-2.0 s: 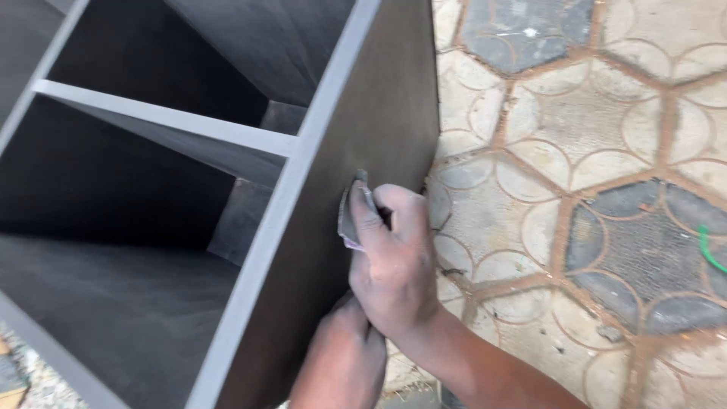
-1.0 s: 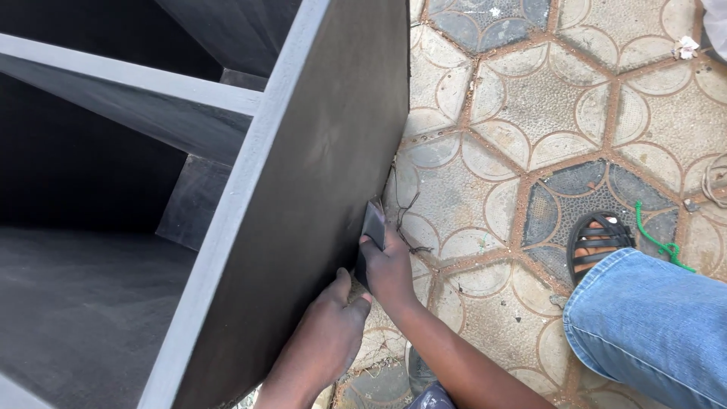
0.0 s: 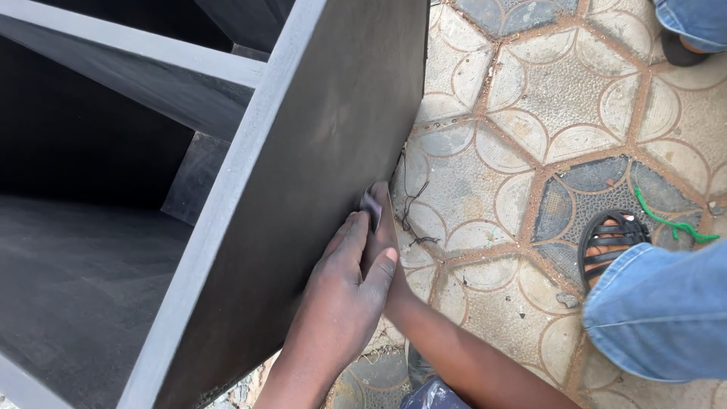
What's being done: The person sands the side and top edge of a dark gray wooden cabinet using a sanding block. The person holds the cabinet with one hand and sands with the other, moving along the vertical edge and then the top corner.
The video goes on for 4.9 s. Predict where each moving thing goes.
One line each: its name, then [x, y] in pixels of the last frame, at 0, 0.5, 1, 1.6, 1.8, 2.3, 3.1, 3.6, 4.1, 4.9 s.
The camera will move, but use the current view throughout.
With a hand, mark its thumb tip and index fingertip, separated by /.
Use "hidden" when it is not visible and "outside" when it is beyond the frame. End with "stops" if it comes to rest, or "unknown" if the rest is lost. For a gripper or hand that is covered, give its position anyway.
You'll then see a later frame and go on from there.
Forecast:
folded gray sandpaper with purple backing: [371, 211] [377, 209] [377, 206] [369, 200] [337, 187] [154, 36] [234, 64] [168, 380] outside [297, 301]
left hand: [388, 252]/[363, 208] [383, 251]/[360, 210] [386, 256]/[378, 244] [380, 228]/[377, 213] [369, 191]/[384, 185] outside/[271, 43] [141, 251]/[141, 308] [78, 169]/[143, 302] [250, 220]/[214, 242] [243, 243]/[207, 240]
right hand: [379, 188]/[354, 194] [371, 206]/[368, 175] [379, 199]/[381, 173] [371, 196]/[367, 211] [393, 173]/[391, 239] outside/[208, 15] outside/[293, 110] [209, 270]/[263, 332] outside [288, 284]/[294, 312]

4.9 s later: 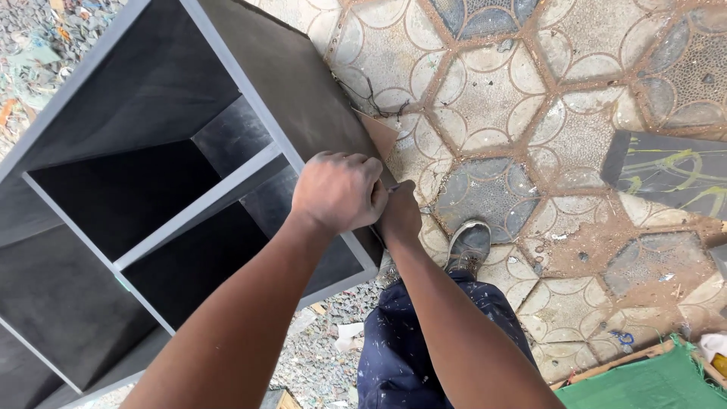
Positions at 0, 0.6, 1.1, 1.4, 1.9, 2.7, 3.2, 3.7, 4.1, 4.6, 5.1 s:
folded gray sandpaper with purple backing: [390, 195] [385, 234] [410, 235] [382, 270] [386, 282] [372, 255] [379, 252] [389, 248] [395, 246] [381, 252] [385, 238]
left hand: [368, 187]/[361, 195] [377, 184]/[366, 193] [369, 185]/[360, 195] [384, 189]/[373, 198] [392, 178]/[377, 189] [385, 177]/[369, 196] [387, 177]/[376, 191] stops
right hand: [382, 194]/[393, 200] [400, 218]/[394, 218] [399, 203]/[404, 198] [382, 202]/[373, 202] [374, 195]/[373, 196] [371, 200]/[372, 208] [384, 204]/[386, 205] [386, 194]/[375, 195] [385, 197]/[384, 196] [386, 185]/[393, 198] [407, 189]/[400, 199]

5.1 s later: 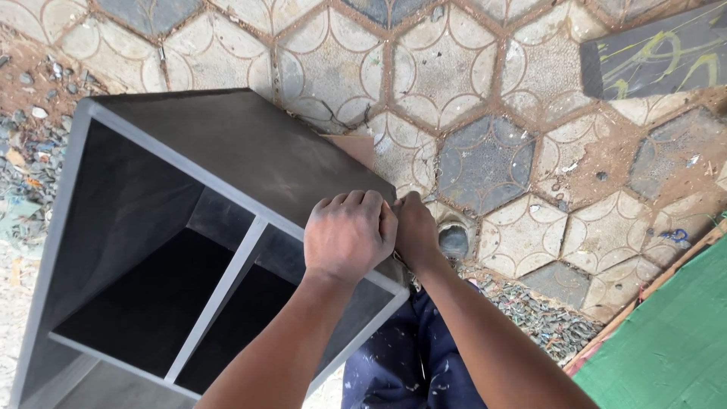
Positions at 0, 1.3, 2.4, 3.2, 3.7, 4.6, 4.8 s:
folded gray sandpaper with purple backing: [400, 257] [405, 255] [407, 247] [402, 230] [409, 245] [440, 238] [424, 249]
left hand: [376, 205]/[371, 219] [373, 215]/[368, 237] stops
right hand: [400, 202]/[398, 213] [389, 224]/[397, 239] [393, 232]/[401, 247] [394, 208]/[400, 212] [398, 230]/[406, 238] [432, 218]/[444, 218] [412, 240]/[409, 228]

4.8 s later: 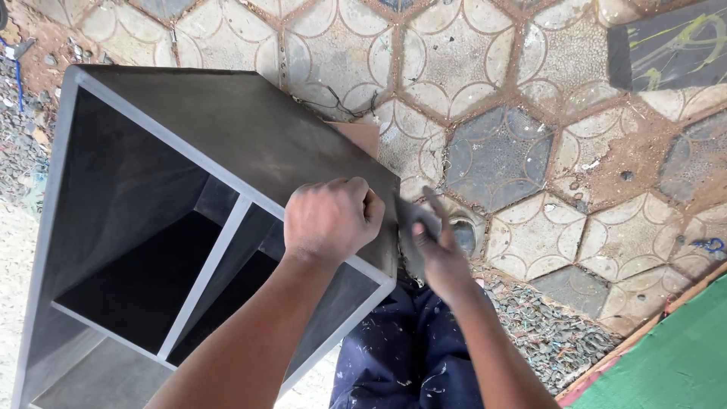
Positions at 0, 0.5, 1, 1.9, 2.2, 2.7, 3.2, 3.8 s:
folded gray sandpaper with purple backing: [416, 235] [400, 284] [402, 239] [404, 297] [405, 263] [403, 296] [433, 247] [396, 285]
left hand: [357, 194]/[351, 217] [353, 196]/[345, 220] [364, 196]/[355, 210] [378, 197]/[368, 224] [378, 194]/[368, 223] [379, 200]/[371, 222] [381, 198]/[374, 213] [383, 202]/[373, 211]
right hand: [401, 223]/[403, 213] [405, 297]/[377, 265] [401, 242]/[386, 224] [402, 299]/[388, 271] [401, 264]/[391, 244] [384, 267]/[376, 231] [438, 206]/[424, 205] [380, 231]/[401, 233]

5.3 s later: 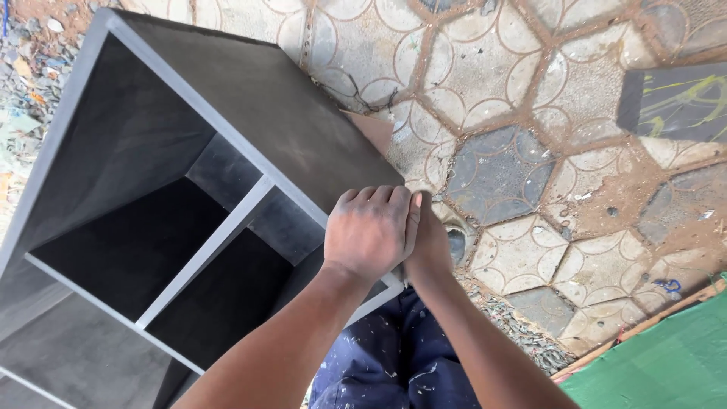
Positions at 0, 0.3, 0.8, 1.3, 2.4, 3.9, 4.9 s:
folded gray sandpaper with purple backing: hidden [407, 269] [409, 268] [409, 291] [413, 294] [413, 305] [406, 298]
right hand: [398, 215]/[411, 211] [402, 207]/[414, 203] [401, 230]/[412, 237] [408, 200]/[405, 232] [401, 301]/[399, 267] [406, 258]/[408, 262] [406, 252]/[407, 259]

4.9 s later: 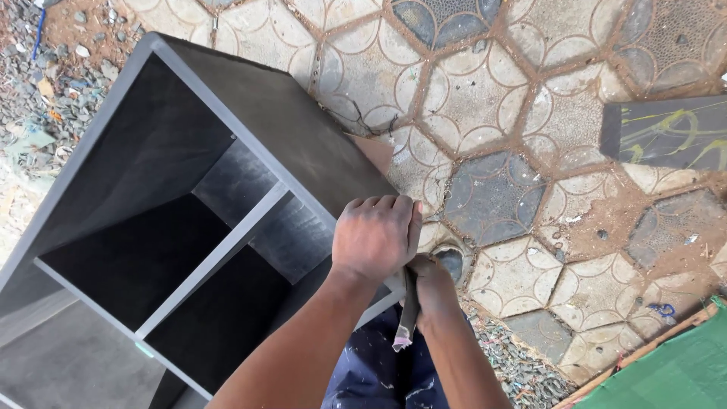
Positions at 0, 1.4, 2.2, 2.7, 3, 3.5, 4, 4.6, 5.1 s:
folded gray sandpaper with purple backing: [408, 304] [412, 303] [419, 328] [407, 320] [406, 322] [411, 312] [406, 320] [412, 296] [413, 310]
right hand: [408, 260]/[408, 266] [410, 267]/[409, 259] [406, 287]/[410, 283] [407, 281]/[408, 269] [404, 280]/[408, 264] [406, 280]/[410, 269] [402, 276]/[402, 265] [412, 248]/[402, 255] [408, 307]/[393, 280]

